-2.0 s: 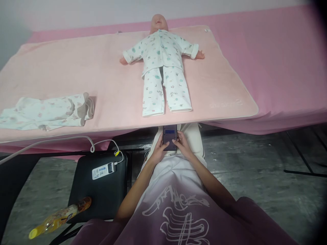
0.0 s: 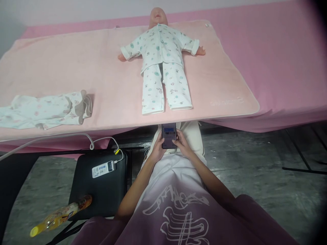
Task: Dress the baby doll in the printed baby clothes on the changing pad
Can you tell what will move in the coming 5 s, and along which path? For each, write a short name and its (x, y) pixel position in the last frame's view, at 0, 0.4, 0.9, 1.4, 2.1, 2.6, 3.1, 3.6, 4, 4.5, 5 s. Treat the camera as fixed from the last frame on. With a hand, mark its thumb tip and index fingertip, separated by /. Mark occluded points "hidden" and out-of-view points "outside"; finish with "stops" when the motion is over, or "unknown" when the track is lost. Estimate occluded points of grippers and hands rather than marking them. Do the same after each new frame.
right hand: (172, 139)/(172, 128) (172, 138)/(173, 129) (167, 144)/(173, 128) (170, 142)/(173, 128) (173, 139)/(173, 129) (171, 141)/(173, 128) (171, 140)/(172, 129) (173, 139)/(173, 129) (169, 142)/(173, 129) (172, 141)/(173, 128) (170, 140)/(173, 129)

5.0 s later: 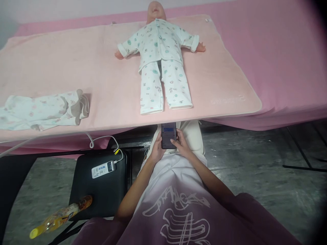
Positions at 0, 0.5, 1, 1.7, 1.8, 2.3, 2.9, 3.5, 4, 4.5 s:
right hand: (170, 139)/(172, 128) (170, 141)/(172, 128) (172, 141)/(172, 128) (170, 142)/(172, 128) (170, 142)/(172, 128) (172, 141)/(172, 128) (173, 140)/(172, 129) (173, 139)/(172, 129) (165, 145)/(172, 128) (172, 138)/(173, 127)

